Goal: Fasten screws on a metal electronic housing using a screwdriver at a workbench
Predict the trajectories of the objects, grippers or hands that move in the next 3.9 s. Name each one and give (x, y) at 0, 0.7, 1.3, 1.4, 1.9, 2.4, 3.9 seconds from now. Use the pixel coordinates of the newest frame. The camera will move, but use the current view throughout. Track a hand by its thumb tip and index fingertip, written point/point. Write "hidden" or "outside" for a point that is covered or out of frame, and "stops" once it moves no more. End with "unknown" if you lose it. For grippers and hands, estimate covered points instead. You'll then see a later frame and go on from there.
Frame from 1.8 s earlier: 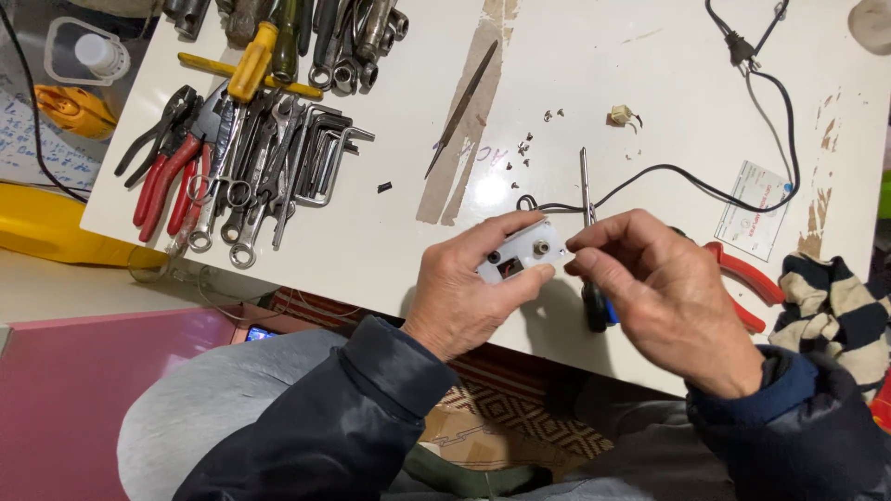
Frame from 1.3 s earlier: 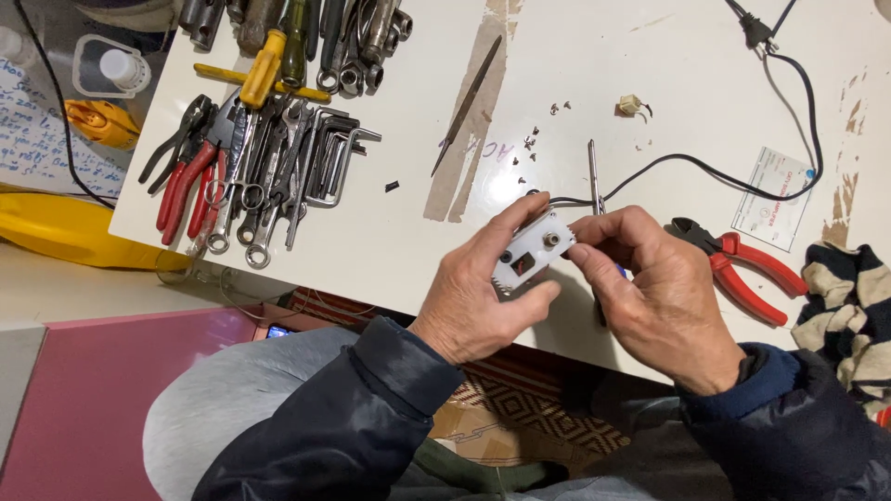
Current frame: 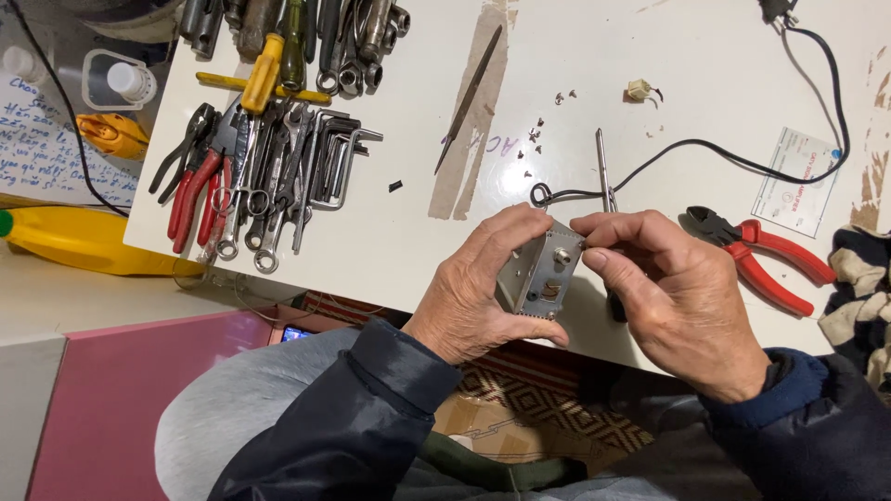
right hand: (592, 256)/(590, 252) (592, 253)/(586, 246) (582, 241)/(591, 239) (577, 242)/(590, 239) (579, 239)/(594, 247) (586, 227)/(618, 266) (582, 239)/(603, 250)

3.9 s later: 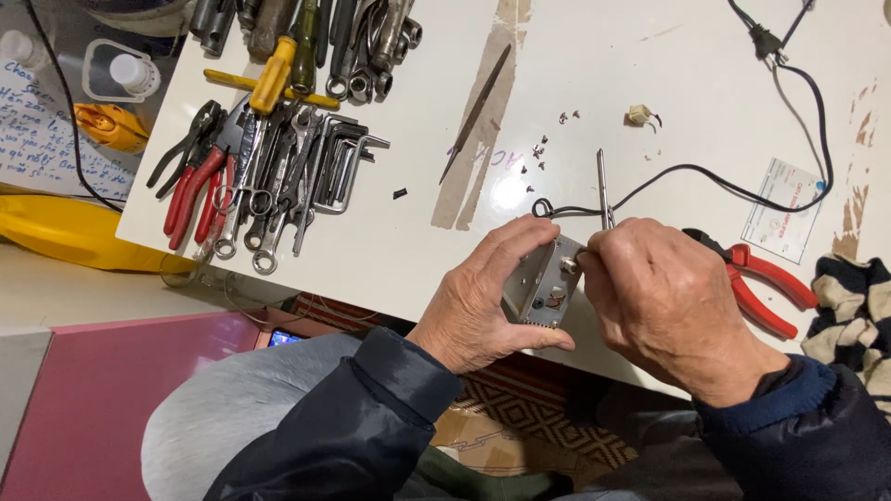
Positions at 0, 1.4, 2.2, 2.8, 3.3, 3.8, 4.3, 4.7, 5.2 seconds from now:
metal electronic housing: (546, 283) (539, 261) (537, 267) (531, 269) stops
left hand: (572, 348)/(552, 230) (566, 328)/(543, 209) (568, 330)/(541, 209) (562, 327)/(538, 213) (562, 330)/(541, 212) (561, 337)/(537, 214) (560, 330)/(540, 213) stops
right hand: (589, 253)/(609, 265) (573, 163)/(570, 167) (561, 228)/(555, 215) (554, 224)/(547, 217) (558, 224)/(546, 219) (559, 235)/(545, 222) (557, 228)/(549, 222) (549, 221)/(549, 218) (555, 228)/(538, 219)

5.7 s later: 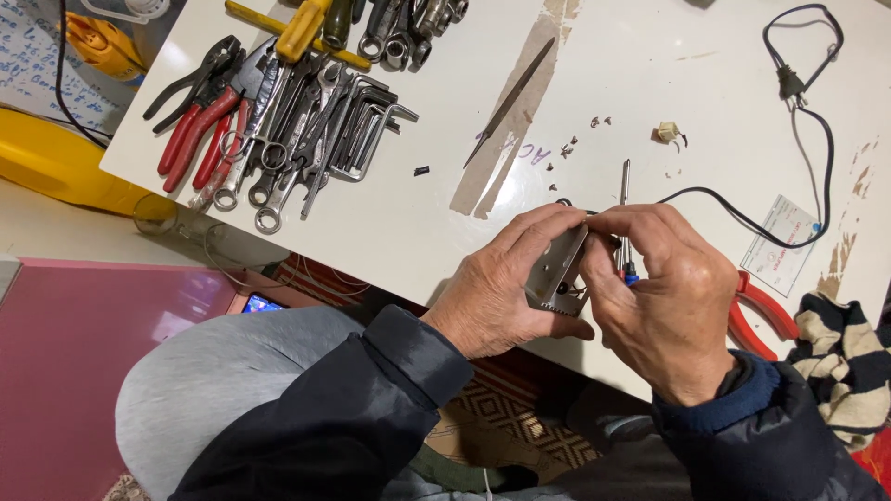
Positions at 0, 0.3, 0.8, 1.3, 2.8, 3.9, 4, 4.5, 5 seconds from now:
metal electronic housing: (558, 270) (558, 269) (560, 268) (560, 269) (570, 252) (571, 256) (571, 254) (568, 246) (567, 245)
small screw: (586, 220) (586, 219) (590, 220) (590, 222) (574, 209) (572, 212) (567, 212) hidden hidden
small screw: hidden hidden hidden hidden (628, 122) (628, 122) (628, 122) (608, 120) hidden
left hand: (588, 331)/(585, 215) (587, 332)/(579, 212) (598, 322)/(589, 212) (596, 323)/(586, 212) (604, 318)/(574, 201) (605, 327)/(567, 193) (605, 326)/(569, 190) (587, 295)/(584, 197) (581, 295)/(577, 199)
right hand: (605, 233)/(593, 222) (596, 227)/(596, 224) (595, 224)/(593, 218) (601, 224)/(601, 227) (653, 306)/(666, 296) (624, 237)/(630, 231) (627, 202)/(632, 200) (617, 126)/(608, 122) (615, 136)/(619, 137)

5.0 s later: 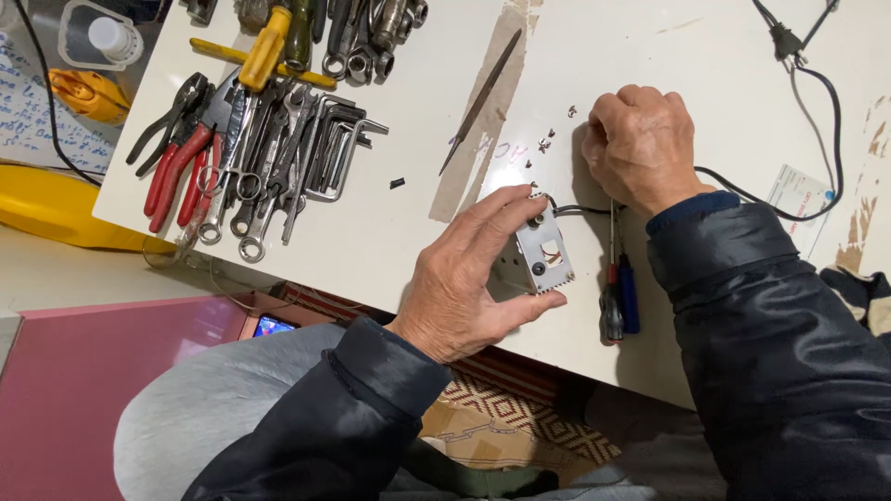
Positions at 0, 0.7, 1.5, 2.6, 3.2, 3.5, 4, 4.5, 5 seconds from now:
small screw: hidden (541, 200) (529, 192) (518, 205) stops
small screw: hidden hidden (496, 209) (492, 226) stops
left hand: (560, 299)/(540, 203) (554, 295)/(521, 196) (553, 288)/(506, 189) (539, 290)/(509, 203) (543, 297)/(511, 202) (544, 297)/(510, 202) (541, 292)/(511, 201) (544, 294)/(510, 200) (549, 292)/(512, 199)
right hand: (597, 122)/(602, 123) (586, 130)/(605, 135) (599, 249)/(597, 247) (553, 314)/(554, 293) (545, 307)/(547, 298) (546, 306)/(548, 289) (563, 301)/(545, 289) (565, 292)/(548, 294) (564, 295)/(550, 285)

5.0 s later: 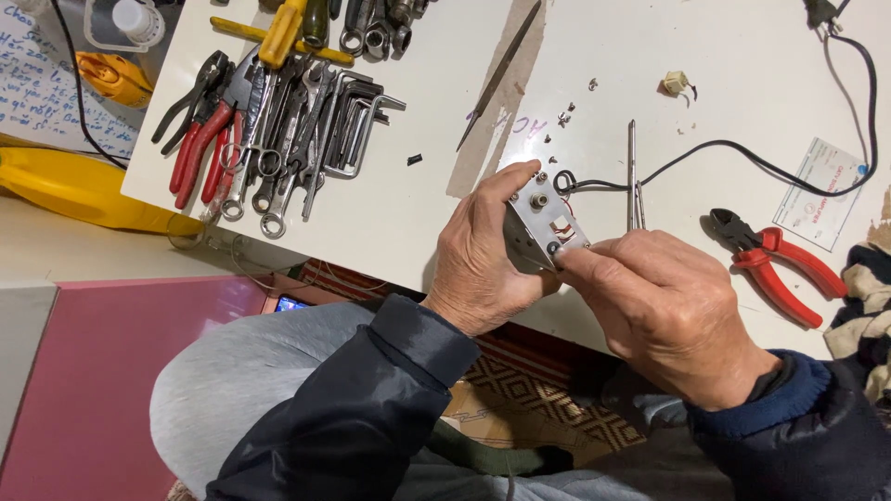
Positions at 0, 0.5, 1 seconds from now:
right hand: (580, 264)/(566, 254) (569, 265)/(565, 260) (657, 252)/(684, 236)

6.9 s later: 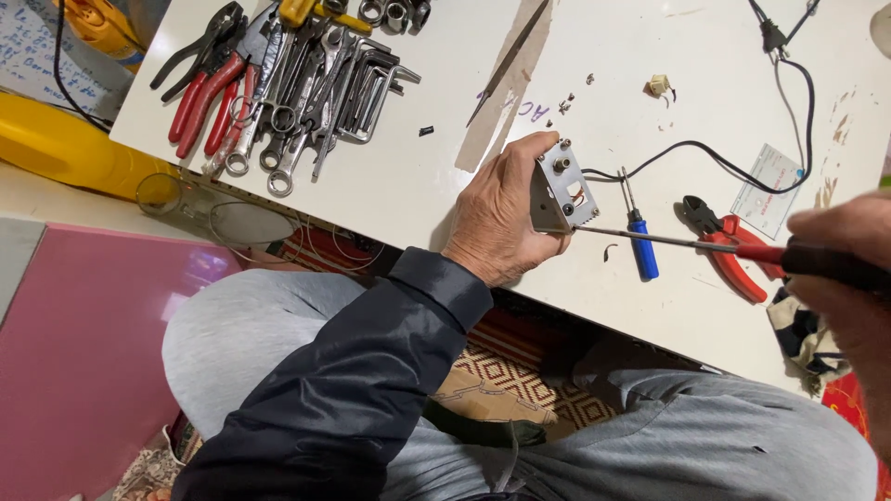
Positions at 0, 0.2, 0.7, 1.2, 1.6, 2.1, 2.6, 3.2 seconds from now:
red and black handled screwdriver: (745, 250) (734, 253) (721, 254) (725, 247) (743, 236) (731, 265) (727, 248) (731, 254)
right hand: (796, 277)/(801, 233) (769, 272)/(789, 222) (762, 285)/(762, 213) (758, 258)/(791, 203) (805, 240)/(816, 205) (791, 286)/(786, 229) (769, 273)/(794, 195) (758, 282)/(800, 190)

